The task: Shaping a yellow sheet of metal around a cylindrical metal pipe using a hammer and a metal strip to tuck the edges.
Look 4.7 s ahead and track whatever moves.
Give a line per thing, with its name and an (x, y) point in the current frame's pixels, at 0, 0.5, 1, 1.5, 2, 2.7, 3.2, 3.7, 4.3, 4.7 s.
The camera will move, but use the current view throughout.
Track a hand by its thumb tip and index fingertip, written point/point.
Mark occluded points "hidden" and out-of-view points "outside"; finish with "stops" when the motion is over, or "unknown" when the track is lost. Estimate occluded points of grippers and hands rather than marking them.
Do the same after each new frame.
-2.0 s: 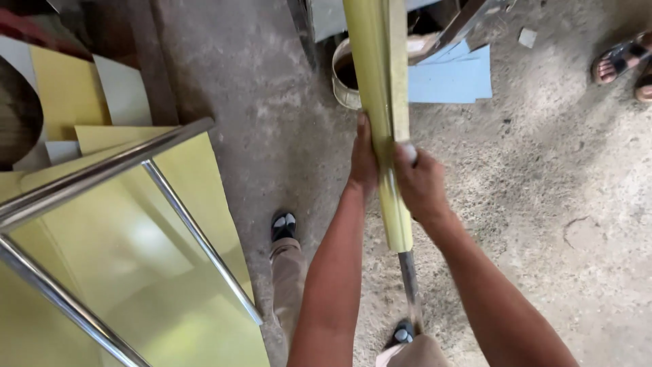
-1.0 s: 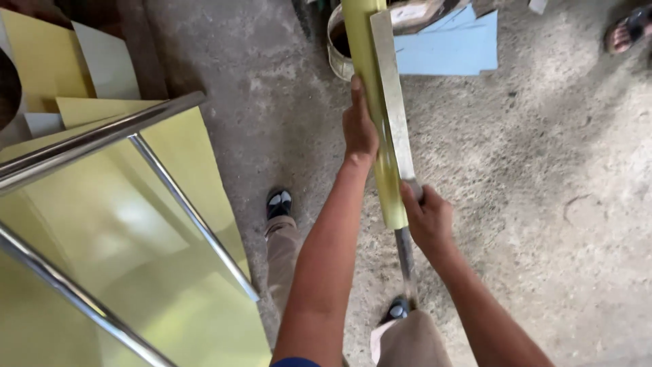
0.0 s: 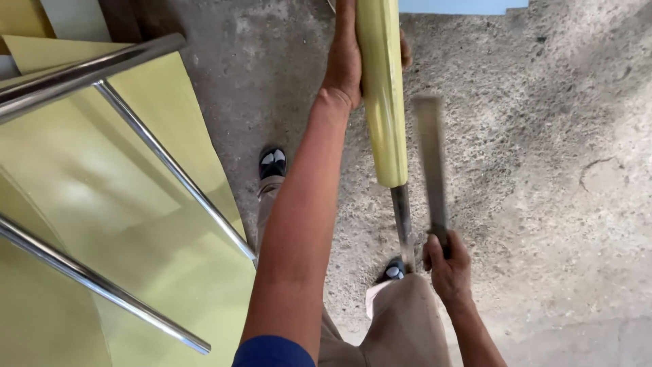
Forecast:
rolled yellow metal sheet: (381, 61) (382, 65) (385, 69) (387, 60) (380, 35) (383, 19) (396, 40) (385, 57) (391, 64) (387, 47)
flat metal striking bar: (433, 173) (400, 166) (424, 163) (477, 226) (402, 61) outside (381, 30) (400, 149) (407, 139) (463, 105)
left hand: outside/(395, 28) (352, 38)/(403, 52) (348, 45)/(389, 48) (350, 43)/(396, 58) (354, 49)/(394, 60) (359, 60)/(396, 81) (365, 60)/(399, 71) (352, 40)/(394, 53) (350, 46)/(408, 66) (350, 32)/(391, 36)
right hand: (425, 239)/(428, 240) (407, 226)/(408, 238) (410, 227)/(408, 234) (422, 211)/(422, 224) (413, 153)/(417, 169) (428, 66)/(423, 96) (406, 128)/(408, 144) (422, 221)/(424, 222) (415, 210)/(418, 221) (412, 194)/(420, 206)

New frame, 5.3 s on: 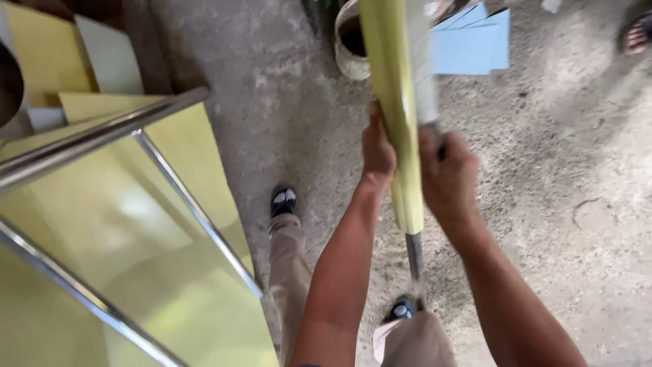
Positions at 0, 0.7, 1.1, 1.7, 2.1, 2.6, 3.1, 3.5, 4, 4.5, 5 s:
rolled yellow metal sheet: (395, 100) (400, 107) (397, 109) (396, 130) (403, 143) (399, 138) (395, 121) (399, 111) (392, 108) (389, 115) (399, 129)
flat metal striking bar: (423, 61) (434, 131) (424, 91) (418, 171) (447, 227) (430, 218) (416, 155) (431, 101) (411, 69) (408, 83) (516, 149)
left hand: (368, 109)/(403, 120) (372, 107)/(404, 121) (368, 106)/(400, 124) (379, 113)/(390, 108) (370, 113)/(404, 124) (372, 115)/(384, 104) (375, 113)/(401, 130) (376, 118)/(400, 128) (377, 118)/(405, 135) (372, 116)/(408, 127) (370, 118)/(397, 121)
right hand: (419, 144)/(421, 163) (443, 128)/(436, 149) (441, 141)/(438, 166) (432, 241)/(433, 253) (420, 276)/(427, 288) (421, 268)/(427, 278) (433, 228)/(436, 240) (421, 175)/(431, 194) (431, 124)/(427, 145) (439, 151)/(441, 162) (430, 203)/(428, 216)

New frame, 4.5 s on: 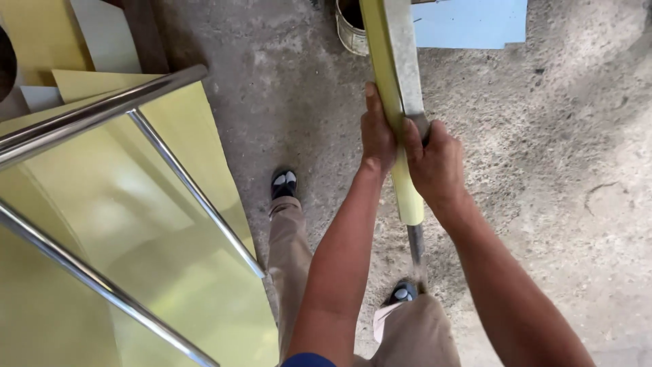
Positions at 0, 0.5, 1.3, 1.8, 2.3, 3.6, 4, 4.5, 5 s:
rolled yellow metal sheet: (388, 88) (399, 103) (404, 125) (402, 125) (399, 109) (396, 93) (400, 94) (401, 102) (408, 112)
flat metal striking bar: (405, 51) (525, 127) (425, 201) (426, 204) (417, 169) (420, 50) (447, 123) (470, 100) (408, 159)
left hand: (369, 89)/(409, 102) (366, 91)/(398, 95) (373, 86)/(407, 95) (365, 94)/(399, 100) (366, 90)/(403, 97) (371, 94)/(403, 101) (367, 88)/(415, 100) (366, 91)/(403, 91) (372, 89)/(419, 106)
right hand: (437, 127)/(439, 140) (429, 183)/(427, 197) (421, 252)/(430, 262) (419, 254)/(426, 265) (430, 233)/(435, 245) (420, 107)/(428, 133) (457, 131)/(454, 142) (433, 167)/(433, 186) (424, 226)/(433, 240)

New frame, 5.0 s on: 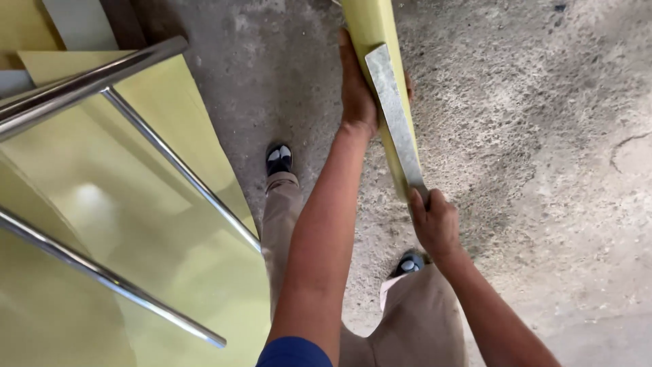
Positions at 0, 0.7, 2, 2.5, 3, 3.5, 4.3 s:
rolled yellow metal sheet: (387, 66) (387, 83) (377, 51) (379, 50) (380, 55) (376, 77) (387, 85)
flat metal striking bar: (396, 124) (404, 163) outside (461, 2) (408, 19) (386, 79) (489, 222)
left hand: (342, 41)/(401, 58) (340, 44)/(395, 53) (343, 46)/(397, 55) (360, 40)/(398, 56) (337, 36)/(382, 50) (336, 42)/(391, 53) (346, 27)/(383, 26)
right hand: (416, 198)/(426, 213) (409, 221)/(423, 232) (454, 85)/(442, 114) (428, 98)/(441, 112) (404, 104)/(409, 115) (432, 168)/(425, 182) (436, 229)/(434, 239)

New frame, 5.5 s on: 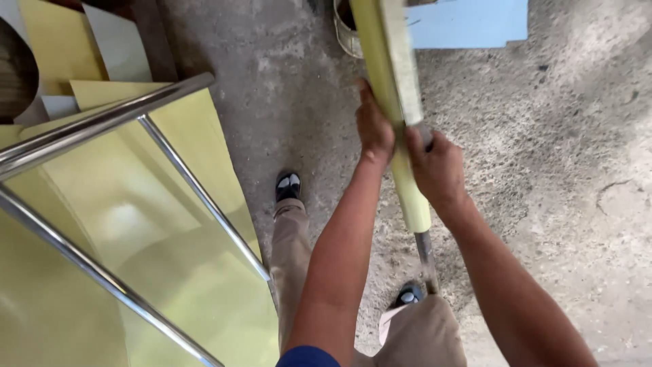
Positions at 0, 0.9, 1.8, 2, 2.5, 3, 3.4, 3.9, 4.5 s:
rolled yellow metal sheet: (387, 94) (388, 84) (396, 112) (402, 112) (397, 103) (396, 95) (393, 82) (400, 85) (405, 92)
flat metal striking bar: (402, 61) (402, 39) (417, 193) (416, 201) (413, 186) (487, 120) (405, 51) (451, 38) hidden
left hand: (359, 81)/(396, 88) (363, 52)/(395, 65) (359, 53)/(399, 62) (370, 69)/(394, 66) (361, 66)/(385, 49) (359, 67)/(389, 61) (361, 66)/(395, 62) (373, 62)/(391, 54) (358, 51)/(405, 60)
right hand: (432, 131)/(429, 146) (421, 114)/(431, 129) (427, 245)/(436, 252) (432, 251)/(439, 257) (437, 237)/(440, 239) (430, 197)/(436, 210) (429, 125)/(433, 144) (448, 104)/(452, 132) (458, 147)/(448, 166)

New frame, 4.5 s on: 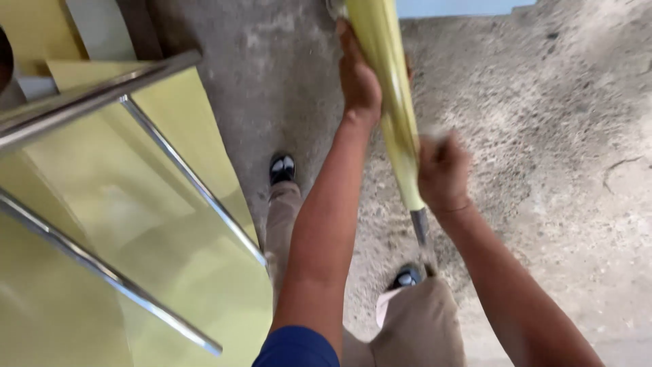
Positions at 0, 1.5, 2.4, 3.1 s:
rolled yellow metal sheet: (390, 76) (391, 99) (388, 77) outside
flat metal striking bar: hidden (414, 190) (408, 46) (485, 92)
left hand: (337, 33)/(390, 43) (343, 41)/(394, 53) (349, 35)/(398, 40) outside
right hand: (448, 135)/(438, 156) (426, 243)/(436, 250) (424, 116)/(427, 140) (432, 176)/(449, 177)

